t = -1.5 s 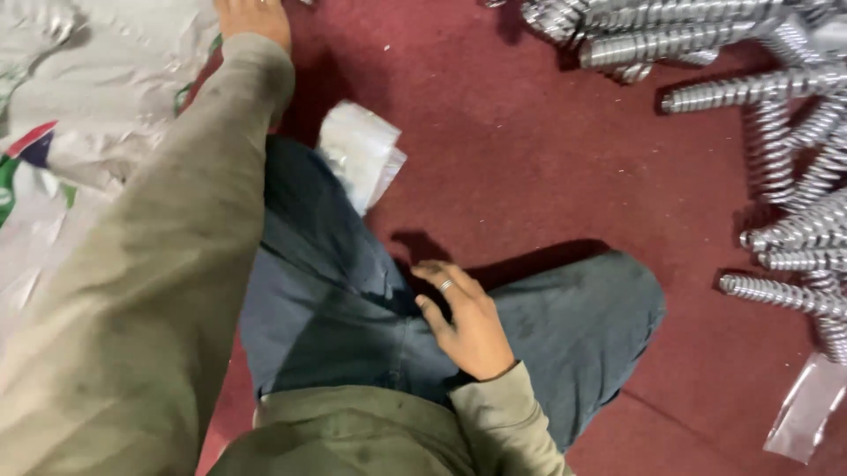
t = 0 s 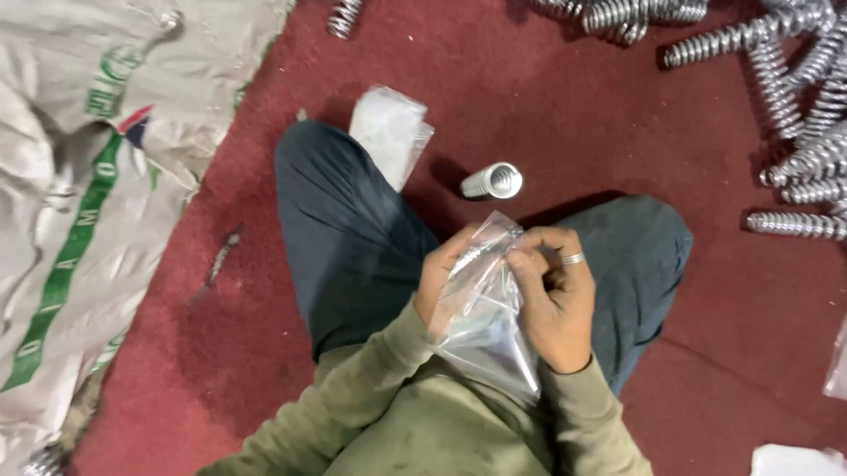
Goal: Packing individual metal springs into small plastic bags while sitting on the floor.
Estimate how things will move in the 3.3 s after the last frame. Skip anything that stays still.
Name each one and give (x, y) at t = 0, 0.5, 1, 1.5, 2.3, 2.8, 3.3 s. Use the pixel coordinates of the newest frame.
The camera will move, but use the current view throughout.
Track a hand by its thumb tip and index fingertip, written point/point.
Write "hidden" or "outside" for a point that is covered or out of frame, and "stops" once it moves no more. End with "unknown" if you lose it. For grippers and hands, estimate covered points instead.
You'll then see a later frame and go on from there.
silver metal coil spring: (491, 182) (491, 182) (491, 182) (487, 150) (483, 206) (173, 326) (173, 326)
small clear plastic bag: (484, 304) (472, 315) (484, 216) (484, 132) (484, 204) (170, 325) (174, 321)
small clear plastic bag: hidden hidden hidden (466, 237) (466, 237) (466, 237) (474, 199)
left hand: (500, 261)/(504, 241) (469, 234)/(476, 261) (467, 169)/(463, 173) (488, 195)/(463, 165) (478, 256)/(456, 197) (244, 293)/(192, 276) (457, 171)/(454, 174)
right hand: (516, 250)/(522, 240) (509, 257)/(500, 268) (497, 175)/(498, 174) (486, 222)/(493, 176) (502, 223)/(498, 197) (508, 90)/(502, 61) outside

